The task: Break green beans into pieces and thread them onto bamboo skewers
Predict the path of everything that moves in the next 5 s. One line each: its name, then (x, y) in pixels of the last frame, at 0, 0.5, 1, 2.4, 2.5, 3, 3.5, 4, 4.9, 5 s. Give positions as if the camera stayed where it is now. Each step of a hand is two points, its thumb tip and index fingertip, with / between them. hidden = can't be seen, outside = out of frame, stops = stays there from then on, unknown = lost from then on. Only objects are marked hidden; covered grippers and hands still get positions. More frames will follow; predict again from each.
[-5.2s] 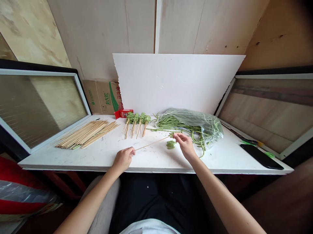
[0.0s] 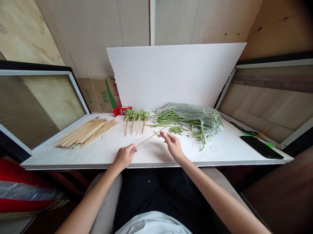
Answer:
right hand: (164, 134)/(160, 133) (177, 136)/(173, 134) (175, 134)/(175, 135) (178, 130)/(176, 131) (178, 130)/(176, 131) (177, 131)/(175, 132) (177, 130)/(175, 132) (176, 130)/(174, 133) stops

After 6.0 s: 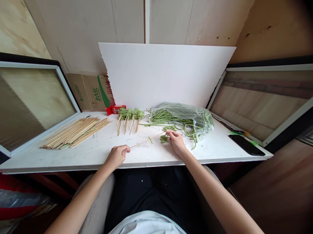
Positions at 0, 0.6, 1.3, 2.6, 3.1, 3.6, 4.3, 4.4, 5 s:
green bean piece: (150, 140) (150, 140) (151, 139) (149, 135) (149, 133) (150, 134) (151, 137) stops
green bean piece: (166, 133) (166, 133) (159, 136) (151, 134) (150, 133) (151, 133) (152, 136) stops
green bean piece: hidden hidden hidden hidden hidden (166, 136) (171, 129) stops
right hand: (167, 131)/(165, 132) (167, 130)/(165, 133) (162, 133)/(161, 136) (157, 135)/(156, 136) (169, 136)/(162, 132) (168, 136)/(164, 137) (172, 129)/(170, 130) stops

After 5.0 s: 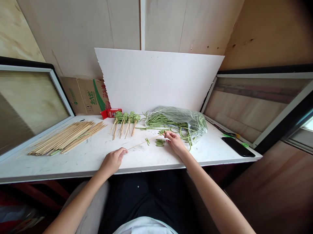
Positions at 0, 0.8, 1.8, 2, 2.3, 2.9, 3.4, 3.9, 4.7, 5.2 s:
green bean piece: (165, 135) (164, 135) (164, 135) (164, 135) (164, 135) (162, 135) (155, 136) (152, 139) (149, 139) (149, 139)
right hand: (166, 133)/(165, 135) (166, 132)/(164, 135) (164, 134)/(164, 136) (164, 134)/(163, 136) (164, 134)/(163, 136) (163, 133)/(162, 136) (157, 136)/(156, 140) (152, 140)/(152, 142) (163, 137)/(160, 136) (161, 140)/(158, 140)

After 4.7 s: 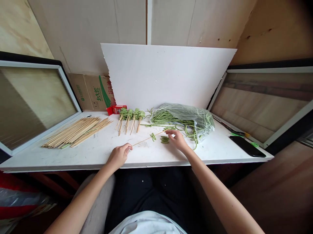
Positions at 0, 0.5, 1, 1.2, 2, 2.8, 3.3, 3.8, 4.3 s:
green bean piece: hidden (166, 138) (169, 131) stops
right hand: (168, 134)/(165, 133) (167, 137)/(164, 137) (169, 130)/(168, 131) (172, 129)/(171, 131) stops

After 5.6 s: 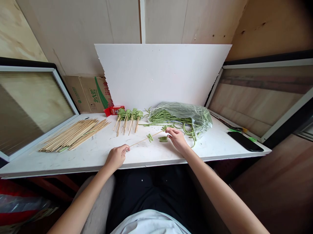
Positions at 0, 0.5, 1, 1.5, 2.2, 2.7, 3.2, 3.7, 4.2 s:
green bean piece: (166, 130) (166, 130) (167, 129) (166, 129) (164, 130) (165, 129) (163, 129) (163, 131) (154, 136)
right hand: (167, 129)/(166, 131) (166, 130)/(165, 131) (167, 129)/(166, 131) (167, 128)/(167, 131) (164, 130)/(164, 132) (166, 128)/(165, 130) (164, 130)/(163, 132) (163, 131)/(163, 132) (154, 137)/(155, 139)

